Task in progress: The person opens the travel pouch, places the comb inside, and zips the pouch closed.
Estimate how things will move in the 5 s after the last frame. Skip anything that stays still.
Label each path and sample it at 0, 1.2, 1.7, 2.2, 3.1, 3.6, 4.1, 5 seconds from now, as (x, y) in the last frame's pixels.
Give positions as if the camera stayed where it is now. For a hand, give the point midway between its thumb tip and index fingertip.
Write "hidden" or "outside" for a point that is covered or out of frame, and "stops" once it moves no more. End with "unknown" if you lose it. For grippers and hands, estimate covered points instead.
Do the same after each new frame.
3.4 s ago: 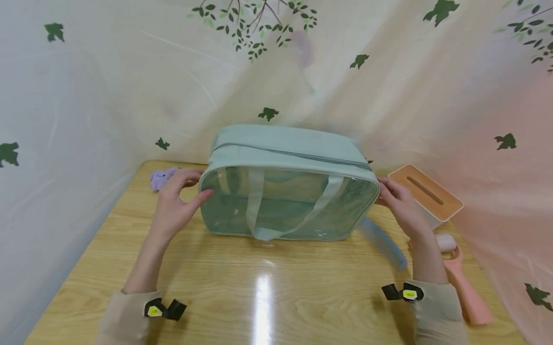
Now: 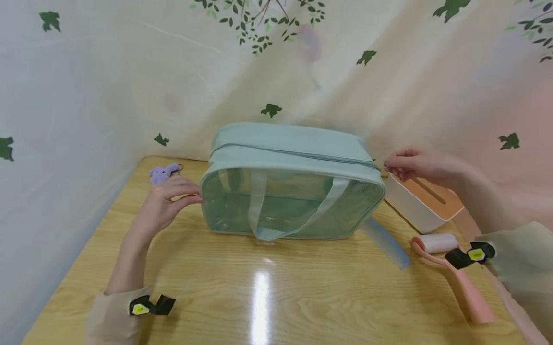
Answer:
right hand: (386, 170) (359, 144) (334, 135) (301, 129) (259, 123) (236, 124) (219, 129) (203, 142)

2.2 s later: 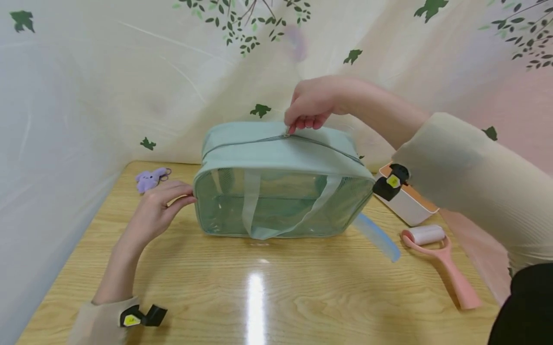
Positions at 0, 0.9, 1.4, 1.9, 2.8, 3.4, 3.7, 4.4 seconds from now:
right hand: (292, 129) (250, 124) (227, 125) (210, 130) (194, 144) (197, 138) (213, 122) (351, 118)

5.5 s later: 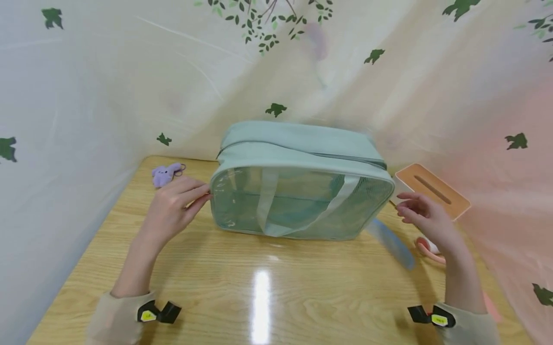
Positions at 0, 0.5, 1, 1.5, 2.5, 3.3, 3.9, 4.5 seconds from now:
light blue comb: (391, 241) (391, 241) (391, 241) (391, 241) (390, 242) (390, 241) (396, 223) (418, 194)
right hand: (398, 205) (388, 221) (388, 234) (388, 237) (390, 241) (388, 235) (402, 218) (438, 179)

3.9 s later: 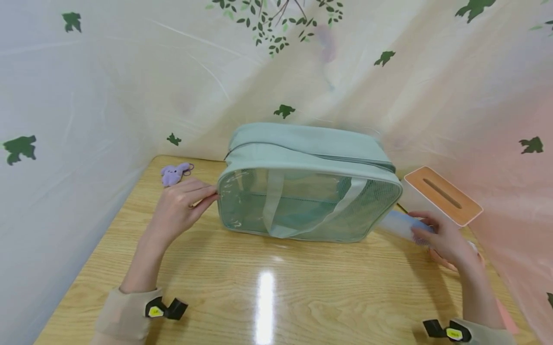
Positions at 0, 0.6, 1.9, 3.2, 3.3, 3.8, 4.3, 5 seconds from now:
light blue comb: (404, 226) (427, 198) (393, 102) (323, 154) (319, 158) (305, 182) (304, 195) (307, 203)
right hand: (410, 221) (448, 182) (430, 79) (337, 137) (333, 143) (320, 157) (316, 174) (320, 180)

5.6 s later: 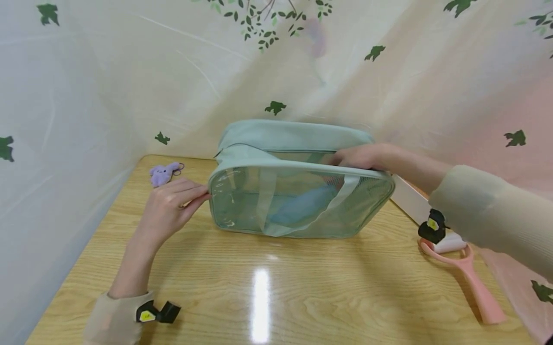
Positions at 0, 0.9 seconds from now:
light blue comb: (302, 205) (290, 222)
right hand: (323, 182) (311, 123)

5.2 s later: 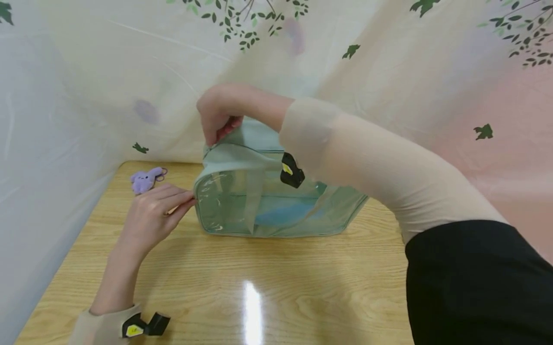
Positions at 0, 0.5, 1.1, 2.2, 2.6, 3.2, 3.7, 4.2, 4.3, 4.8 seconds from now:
right hand: (220, 139) (227, 138) (241, 134) (284, 131) (304, 129) (320, 131) (337, 134) (350, 139) (353, 141) (366, 147)

